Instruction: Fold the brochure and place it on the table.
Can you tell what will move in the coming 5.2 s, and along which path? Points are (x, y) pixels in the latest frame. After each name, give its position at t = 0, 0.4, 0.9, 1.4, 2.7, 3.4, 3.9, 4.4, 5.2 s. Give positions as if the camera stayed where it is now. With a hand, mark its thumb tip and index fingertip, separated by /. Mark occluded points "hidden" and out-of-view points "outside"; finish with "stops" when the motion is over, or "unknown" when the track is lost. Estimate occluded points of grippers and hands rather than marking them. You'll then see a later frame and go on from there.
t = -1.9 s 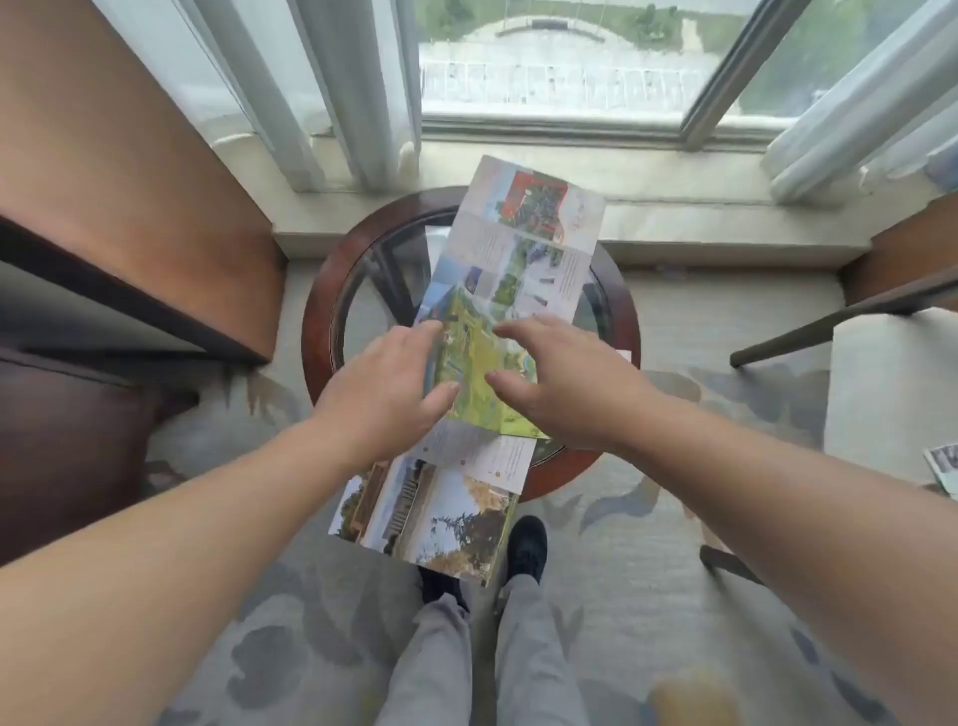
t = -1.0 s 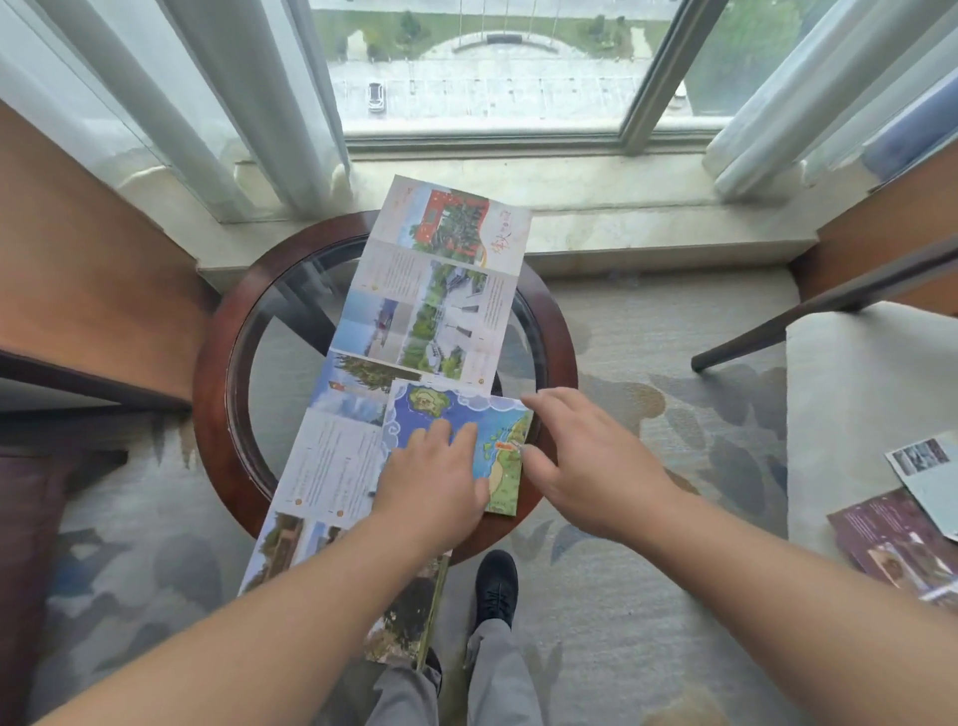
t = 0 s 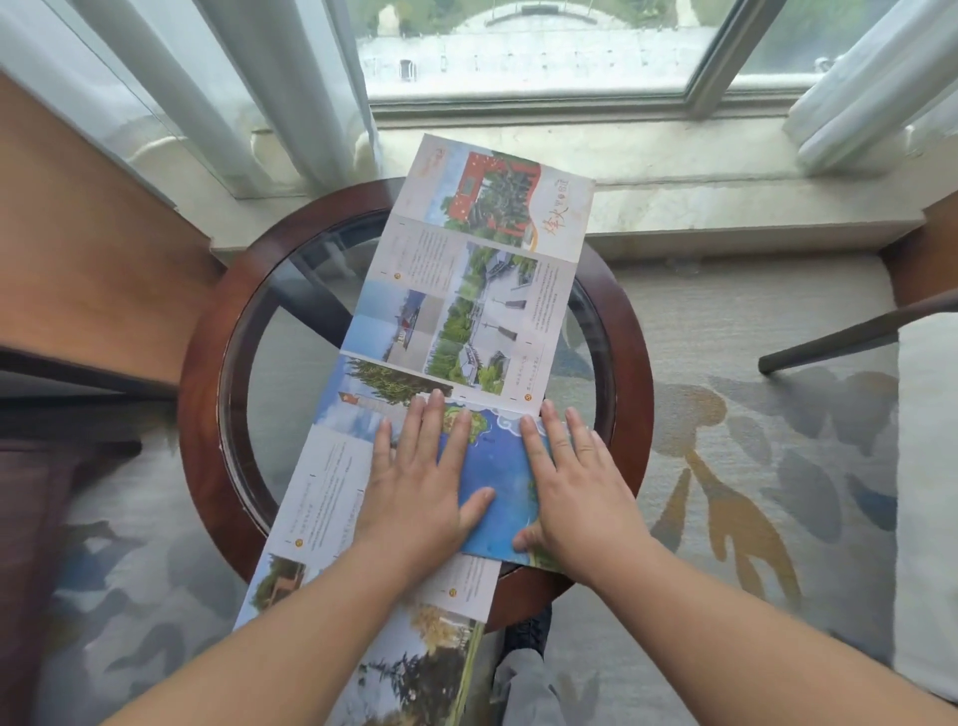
blue illustrated folded map: (482, 479) (474, 479) (272, 388) (277, 382) (233, 371) stops
brochure with red monument cover: (419, 401) (419, 401) (428, 408) (415, 404) (468, 482) (434, 500) (355, 550) (365, 528) (393, 527)
left hand: (486, 478)/(458, 401) (426, 426)/(415, 428) (169, 369)/(180, 355) (222, 370)/(176, 329) (346, 574)/(302, 506) (361, 572)/(313, 498) (468, 459)/(482, 445) (448, 511)/(412, 463) (350, 385)/(383, 361)
right hand: (499, 524)/(536, 406) (492, 527)/(525, 405) (379, 502)/(391, 386) (315, 457)/(326, 340) (447, 513)/(510, 406) (573, 444)/(656, 394) (472, 460)/(470, 441) (473, 450)/(532, 440) (470, 373)/(485, 354)

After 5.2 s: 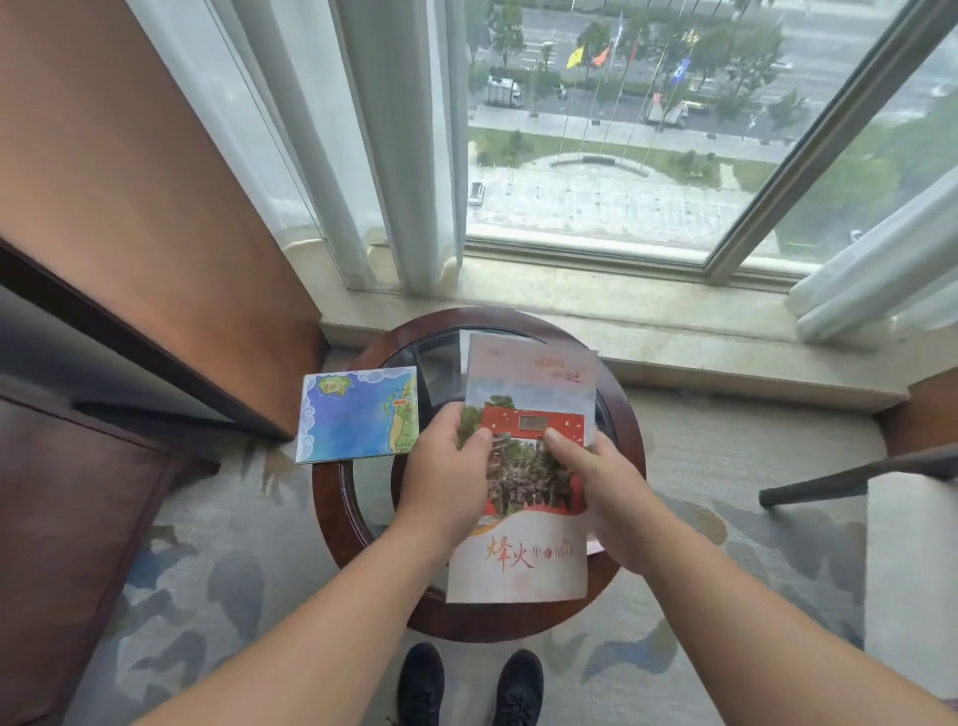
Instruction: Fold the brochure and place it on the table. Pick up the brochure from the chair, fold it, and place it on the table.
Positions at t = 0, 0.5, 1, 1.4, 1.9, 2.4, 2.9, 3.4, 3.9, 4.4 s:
brochure with red monument cover: (522, 467) (519, 446) (521, 474) (526, 478) (527, 476) (536, 467) stops
left hand: (483, 426)/(501, 417) (486, 402)/(484, 392) (496, 444)/(487, 413) (508, 468)/(485, 418) (553, 461)/(533, 413) (560, 543)/(545, 481) (539, 521)/(509, 459) (576, 471)/(580, 432) outside outside
right hand: (537, 432)/(542, 426) (547, 417)/(535, 405) (560, 452)/(558, 457) (553, 478)/(586, 439) (548, 512)/(552, 415) (552, 511)/(552, 415) (550, 515)/(552, 415) (611, 484)/(620, 451) outside outside

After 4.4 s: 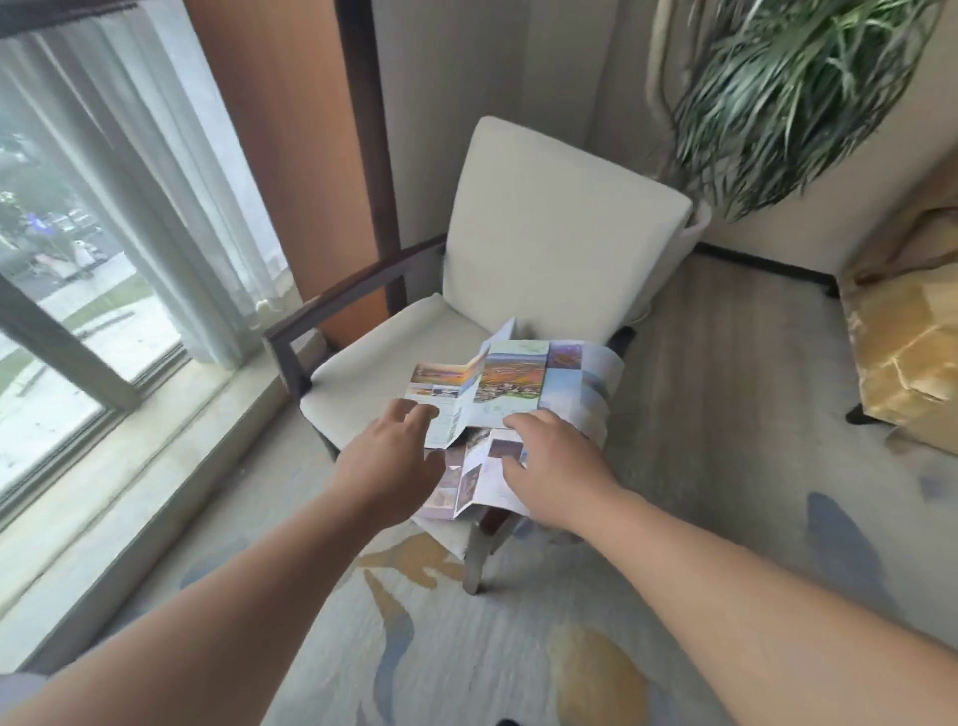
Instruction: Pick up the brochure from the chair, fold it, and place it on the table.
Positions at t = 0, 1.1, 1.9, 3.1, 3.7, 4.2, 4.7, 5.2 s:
brochure with colorful fields cover: (479, 389) (489, 418) (493, 373) (488, 334) (358, 366) (79, 659) outside outside
left hand: (440, 440)/(434, 399) (468, 426)/(480, 380) (490, 359)/(515, 337) (478, 285)/(473, 286) (322, 332)/(301, 313) outside outside outside
right hand: (508, 450)/(503, 416) (513, 383)/(514, 374) (511, 335)/(511, 343) (516, 280)/(521, 289) (376, 305)/(372, 301) (76, 591)/(75, 596) outside outside

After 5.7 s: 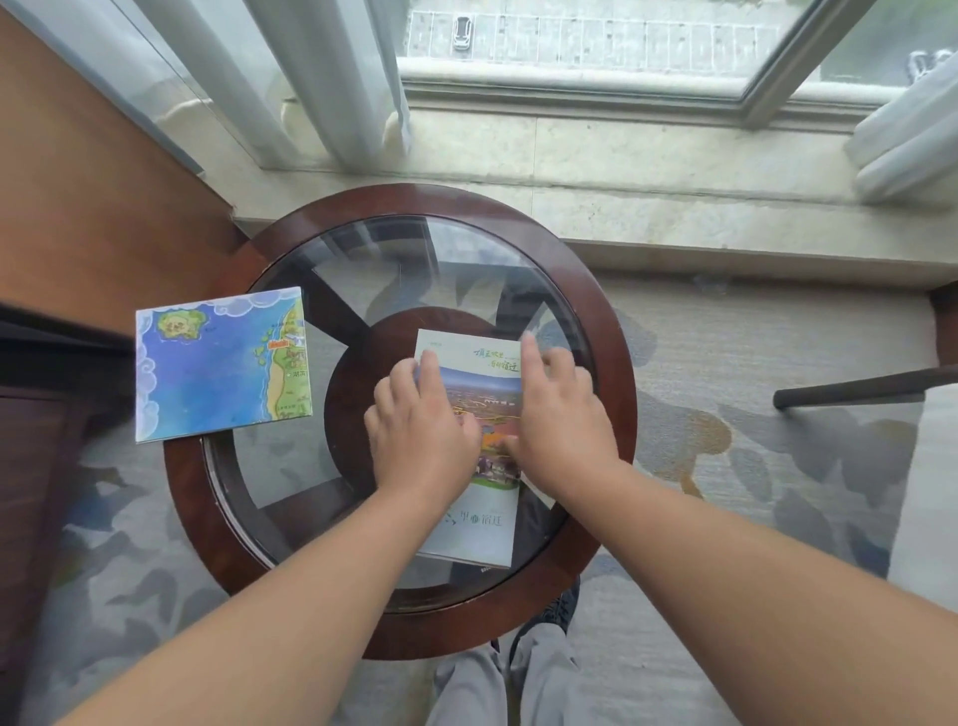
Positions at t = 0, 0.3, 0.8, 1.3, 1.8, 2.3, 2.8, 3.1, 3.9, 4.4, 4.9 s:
left hand: (466, 409)/(424, 348) (510, 405)/(462, 346) (507, 501)/(464, 424) (508, 510)/(463, 424) (942, 546)/(926, 429) outside outside outside outside unknown
right hand: (501, 432)/(531, 328) (507, 458)/(504, 342) (504, 471)/(505, 343) (507, 444)/(516, 353) outside outside outside outside outside unknown

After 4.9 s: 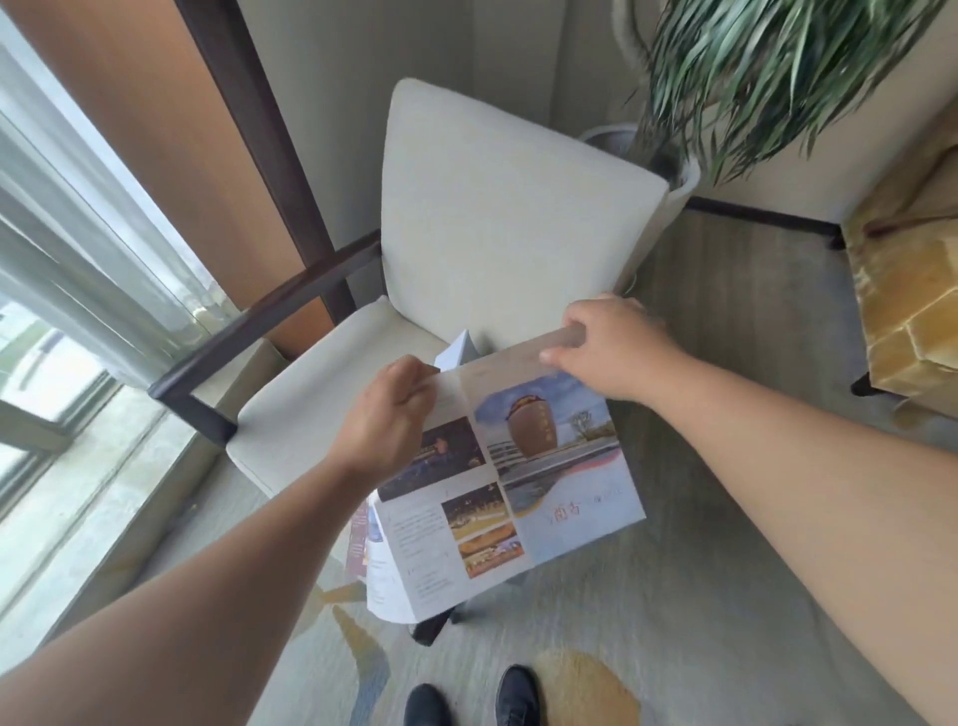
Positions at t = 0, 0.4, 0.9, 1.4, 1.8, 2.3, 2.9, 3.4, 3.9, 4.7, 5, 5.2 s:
brochure with wine jar cover: (501, 472) (500, 432) (486, 389) (433, 389) (411, 381) (411, 384) (382, 351) (232, 419) outside outside outside outside
left hand: (431, 386)/(440, 383) (399, 331)/(398, 349) (408, 286)/(375, 273) (361, 329)/(370, 299) (336, 319)/(321, 295) (325, 303)/(310, 288) (306, 304)/(319, 294) (133, 413)/(110, 378) outside outside outside outside
right hand: (535, 345)/(569, 345) (548, 351)/(539, 364) (507, 320)/(492, 333) (441, 332)/(455, 326) (417, 320)/(420, 295) (410, 292)/(415, 277) (401, 281)/(389, 287) (262, 331)/(243, 347) outside outside outside outside

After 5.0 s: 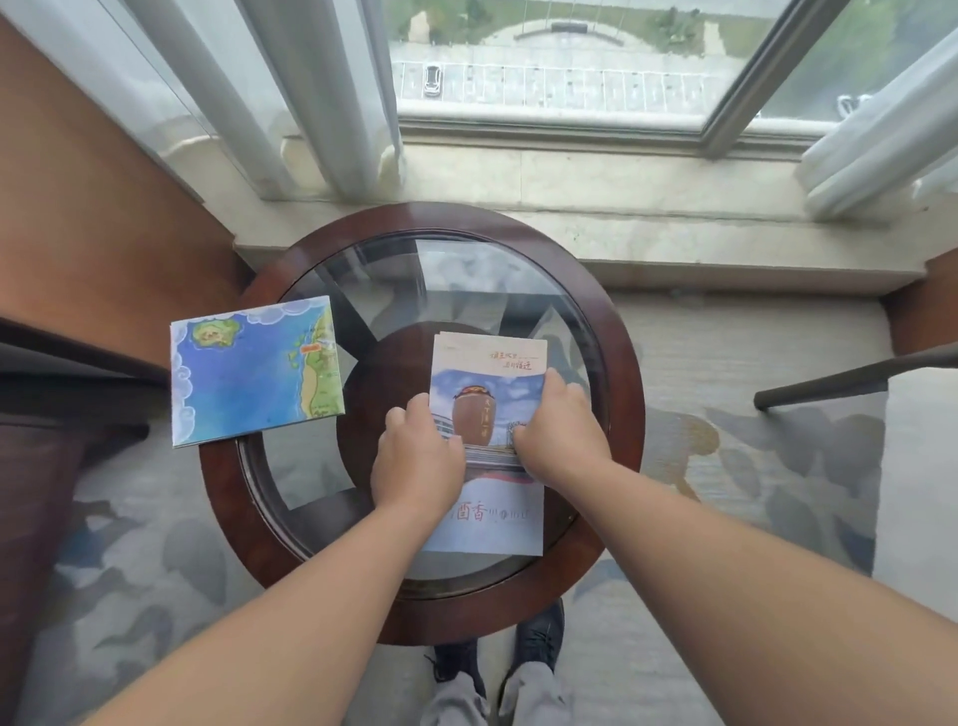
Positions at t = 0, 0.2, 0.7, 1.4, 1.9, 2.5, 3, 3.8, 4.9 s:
left hand: (449, 431)/(429, 402) (449, 429)/(432, 401) (470, 413)/(442, 362) (546, 487)/(496, 416) (543, 496)/(497, 420) (777, 531)/(759, 442) outside outside outside
right hand: (526, 423)/(538, 378) (525, 424)/(539, 379) (517, 428)/(532, 330) (527, 441)/(517, 340) (526, 440)/(525, 345) (823, 557)/(843, 486) outside outside outside

